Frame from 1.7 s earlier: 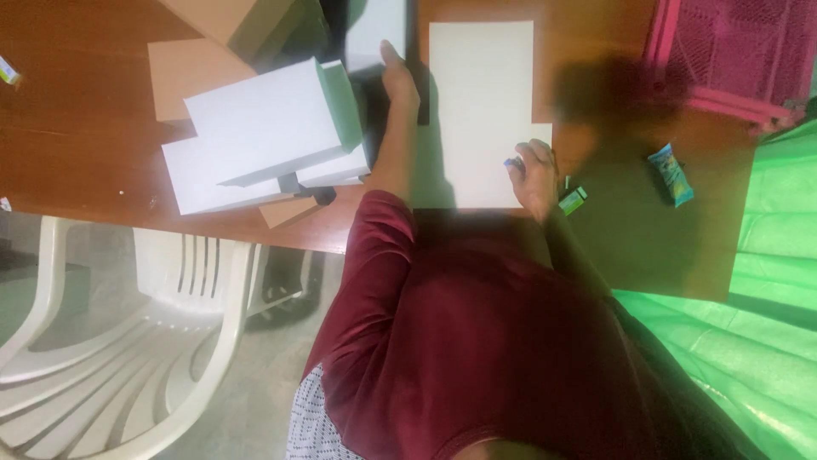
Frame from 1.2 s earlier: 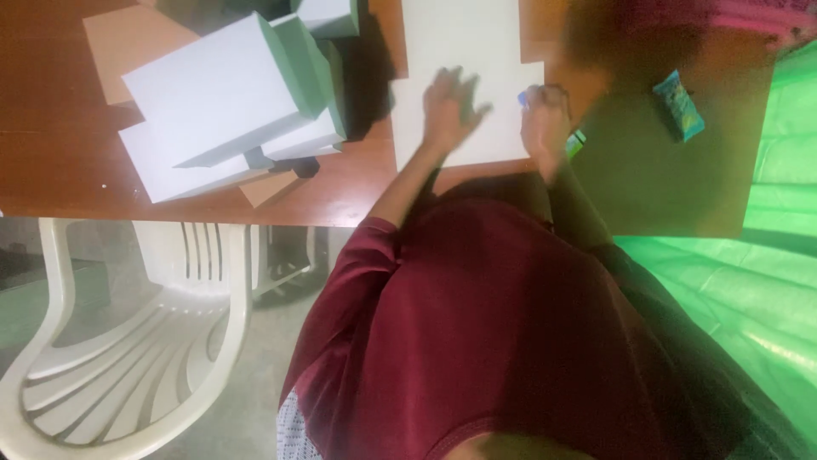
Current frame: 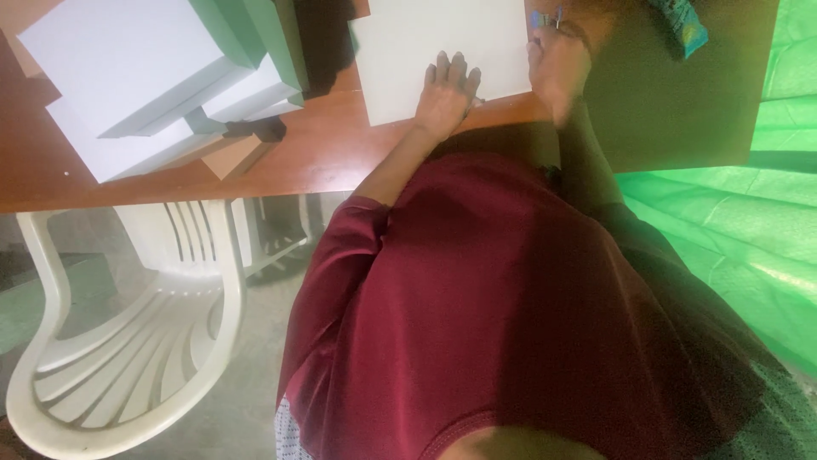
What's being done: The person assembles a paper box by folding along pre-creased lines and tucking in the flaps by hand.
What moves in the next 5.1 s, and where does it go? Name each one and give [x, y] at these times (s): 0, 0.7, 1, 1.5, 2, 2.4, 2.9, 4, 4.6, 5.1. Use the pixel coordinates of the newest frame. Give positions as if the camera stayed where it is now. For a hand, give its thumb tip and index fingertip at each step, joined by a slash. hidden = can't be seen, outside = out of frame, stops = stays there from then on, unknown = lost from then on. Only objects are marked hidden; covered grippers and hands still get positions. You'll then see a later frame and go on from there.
left hand: [478, 99]/[474, 68] [467, 98]/[467, 80] [462, 95]/[463, 83] [445, 62]/[445, 42] [455, 31]/[458, 29] [465, 60]/[470, 17] [468, 56]/outside [450, 39]/[443, 32] [441, 35]/[437, 31] [450, 42]/[431, 19]
right hand: [533, 43]/[533, 36] [521, 38]/[515, 23] [498, 43]/[495, 29] [470, 52]/[473, 17] [502, 29]/[495, 17] [503, 12]/[504, 14] [494, 19]/[493, 8] [467, 48]/[473, 4] [463, 82]/[480, 34] [521, 63]/[530, 17]

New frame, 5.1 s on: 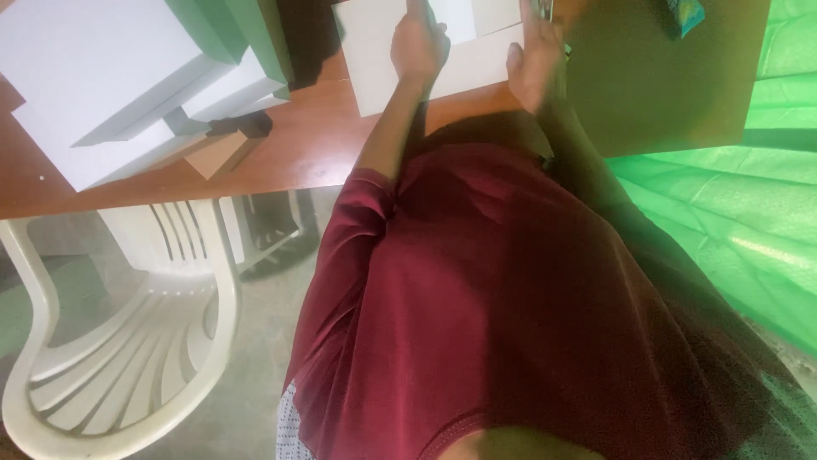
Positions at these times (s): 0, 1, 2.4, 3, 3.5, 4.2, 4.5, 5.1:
flat die-cut cardboard box blank: [426, 26] [432, 29] [429, 31] [429, 3] outside [433, 9] [439, 3] [439, 1]
left hand: [441, 28]/[421, 4] [431, 35]/[442, 1] [450, 58]/[443, 4] [393, 38]/[363, 11] [393, 52]/[362, 22] [380, 51]/[356, 22] [373, 39]/[349, 16] [434, 61]/[399, 14]
right hand: [515, 50]/[524, 1] [454, 125]/[473, 59] [452, 121]/[475, 66] [453, 81]/[458, 37] [424, 88]/[412, 43] [445, 64]/[450, 13] [452, 62]/[458, 11] [449, 59]/[456, 8]

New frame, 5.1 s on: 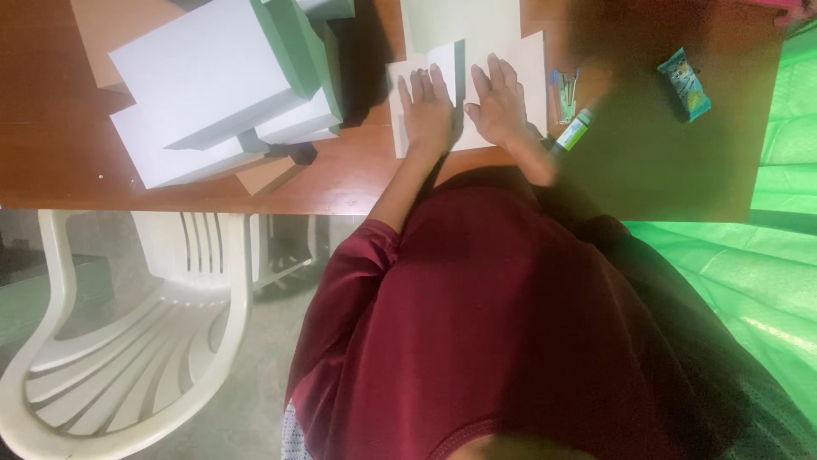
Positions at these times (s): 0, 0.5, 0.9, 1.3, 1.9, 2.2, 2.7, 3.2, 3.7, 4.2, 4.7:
flat die-cut cardboard box blank: [463, 59] [462, 59] [461, 60] [461, 65] [462, 62] [462, 65] [466, 77] [462, 84] [461, 88] stops
left hand: [454, 109]/[427, 66] [467, 119]/[436, 79] [478, 127]/[438, 77] [477, 124]/[432, 67] [465, 144]/[430, 88] [460, 152]/[431, 104] [433, 130]/[417, 95] [413, 100]/[410, 84] [421, 105]/[425, 99] [447, 118]/[432, 129] [437, 113]/[427, 126]
right hand: [467, 108]/[477, 66] [470, 108]/[477, 65] [472, 108]/[477, 69] [475, 109]/[475, 74] [475, 101]/[475, 63] [473, 100]/[476, 60] [474, 111]/[456, 84] [474, 119]/[458, 94] [470, 123]/[460, 95] [477, 116]/[465, 96] [474, 122]/[463, 84]

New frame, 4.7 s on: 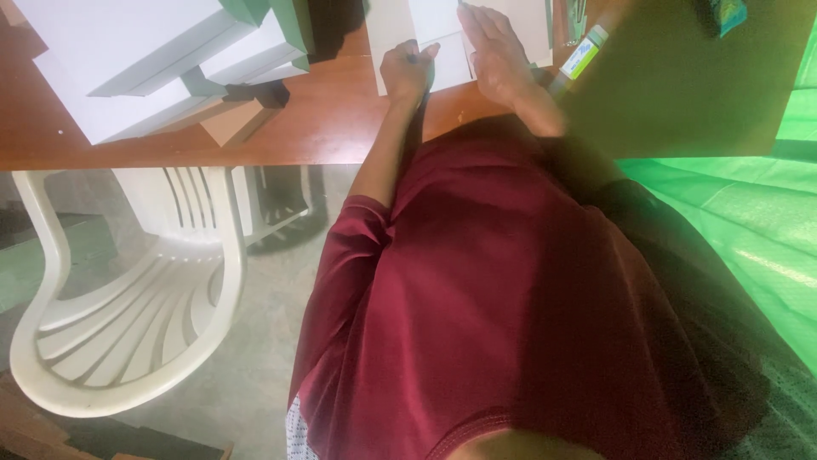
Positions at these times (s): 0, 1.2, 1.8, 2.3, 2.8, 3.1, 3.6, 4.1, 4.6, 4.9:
flat die-cut cardboard box blank: [457, 18] outside outside outside outside stops
left hand: [435, 47]/[424, 63] [427, 44]/[426, 51] [517, 57]/[524, 17] [495, 23]/outside [430, 21]/[429, 32] [424, 59]/[420, 31] [412, 23]/[405, 3] [409, 19]/[402, 0] [416, 25]/outside [468, 64]/[458, 17]
right hand: [476, 54]/[464, 6] [484, 87]/[484, 40] [497, 80]/[495, 73] [498, 64]/[492, 49] [492, 46]/[487, 44] [498, 25]/[508, 28] [501, 14]/outside [510, 14]/outside [455, 86]/[484, 14] [461, 82]/[485, 12]

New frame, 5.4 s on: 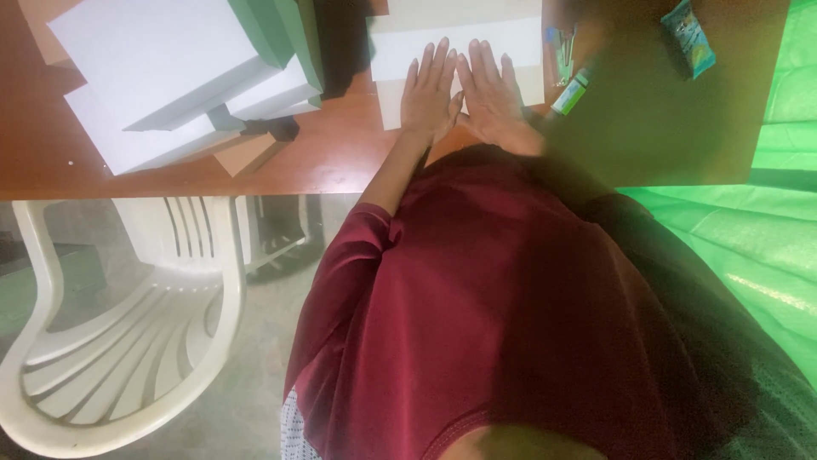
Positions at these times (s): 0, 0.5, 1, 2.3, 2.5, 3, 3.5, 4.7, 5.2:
flat die-cut cardboard box blank: [454, 26] [453, 32] [457, 23] [471, 39] [465, 41] [464, 27] [486, 7] outside [473, 13]
left hand: [461, 95]/[451, 52] [435, 105]/[425, 60] [432, 99]/[425, 55] [458, 76]/[471, 55] [455, 69]/[464, 62] [434, 29]/[435, 10] outside outside [423, 20]/[399, 6]
right hand: [456, 117]/[466, 56] [447, 118]/[469, 59] [456, 96]/[473, 37] [521, 89]/[491, 47] [509, 39]/[495, 51] [529, 78]/[517, 61] [536, 48]/[535, 29] [560, 21]/outside [528, 36]/[542, 2]

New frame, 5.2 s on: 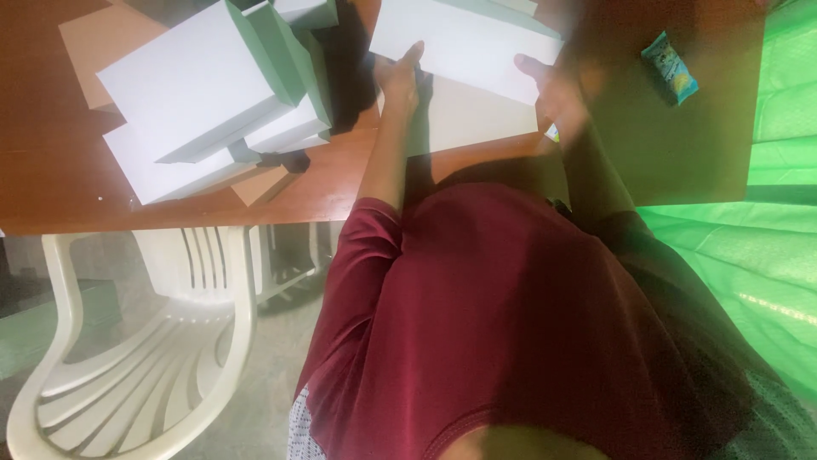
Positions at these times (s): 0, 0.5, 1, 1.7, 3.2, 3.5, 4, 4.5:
flat die-cut cardboard box blank: [467, 38] [457, 46] [463, 51] [454, 55] [460, 68] [459, 62] [461, 57] [467, 59]
left hand: [421, 46]/[399, 34] [414, 69]/[393, 58] [419, 69]/[408, 58] [435, 67]/[450, 89] [421, 73]/[420, 96] [415, 70]/[417, 88] [418, 76]/[426, 92] [420, 79]/[428, 92]
right hand: [519, 57]/[531, 28] [470, 89]/[489, 32] [461, 85]/[454, 53] [461, 89]/[461, 57] [496, 100]/[496, 77] [502, 92]/[497, 76] [500, 37]/[517, 10] [508, 31]/[519, 10]

